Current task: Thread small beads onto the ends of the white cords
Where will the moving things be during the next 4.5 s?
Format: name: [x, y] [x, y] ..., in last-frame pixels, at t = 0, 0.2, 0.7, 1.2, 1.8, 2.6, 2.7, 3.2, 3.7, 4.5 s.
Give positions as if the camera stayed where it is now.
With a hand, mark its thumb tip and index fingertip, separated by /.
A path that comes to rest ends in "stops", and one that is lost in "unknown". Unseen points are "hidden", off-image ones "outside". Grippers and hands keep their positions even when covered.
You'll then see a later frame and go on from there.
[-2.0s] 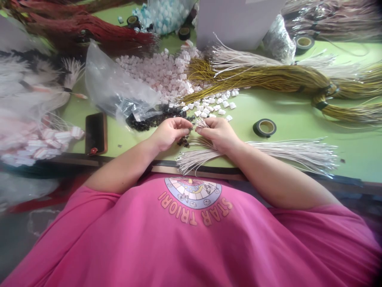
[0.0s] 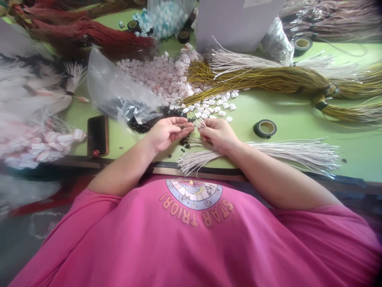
small black bead: [182, 128] [185, 129] [189, 131] [191, 130] [193, 131] hidden hidden hidden hidden hidden
left hand: [182, 131]/[186, 121] [184, 130]/[187, 124] [192, 125]/[187, 132] [191, 132]/[190, 128] [193, 134]/[192, 130] [183, 134]/[184, 131] [182, 138]/[184, 135] [187, 141]/[189, 139] [191, 131]/[192, 129] [193, 130]/[194, 129]

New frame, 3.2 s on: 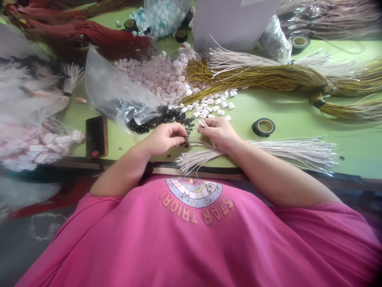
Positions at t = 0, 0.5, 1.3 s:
left hand: [186, 141]/[188, 138] [190, 130]/[191, 128] [192, 129]/[193, 128]

